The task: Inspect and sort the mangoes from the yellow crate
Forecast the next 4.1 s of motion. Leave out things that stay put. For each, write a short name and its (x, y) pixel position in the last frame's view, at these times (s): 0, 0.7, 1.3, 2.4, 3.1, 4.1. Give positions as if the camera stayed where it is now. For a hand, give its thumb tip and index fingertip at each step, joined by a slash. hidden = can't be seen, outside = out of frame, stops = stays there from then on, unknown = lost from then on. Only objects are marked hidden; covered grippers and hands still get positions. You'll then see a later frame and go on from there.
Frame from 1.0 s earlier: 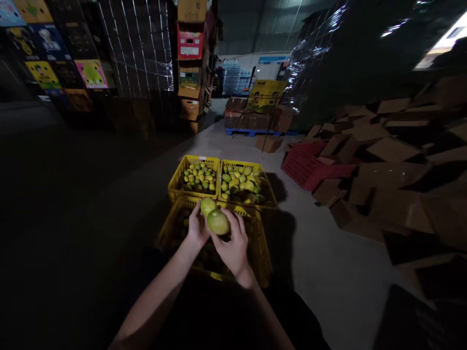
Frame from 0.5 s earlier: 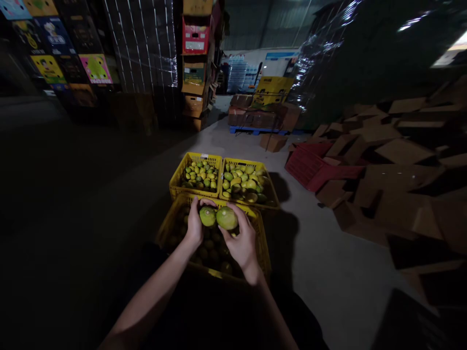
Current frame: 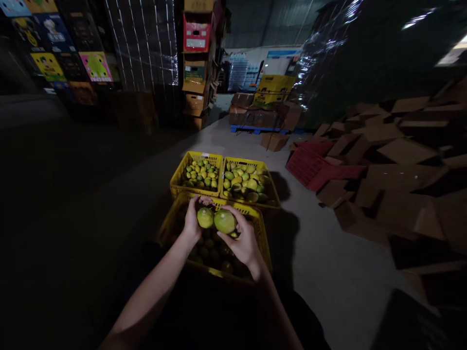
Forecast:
small green mango: (205, 218) (211, 209) (210, 208) (216, 197) (213, 201) (204, 210)
large green mango: (225, 222) (228, 219) (232, 219) (242, 206) (245, 206) (250, 228)
left hand: (200, 196)/(208, 201) (207, 201)/(213, 201) (210, 199)/(212, 202) (210, 201)/(212, 194) (223, 211)/(215, 191) (204, 199)/(212, 201)
right hand: (220, 230)/(222, 207) (230, 213)/(222, 214) (232, 213)/(229, 212) (241, 216)/(244, 203) (237, 215)/(255, 201) (255, 216)/(247, 216)

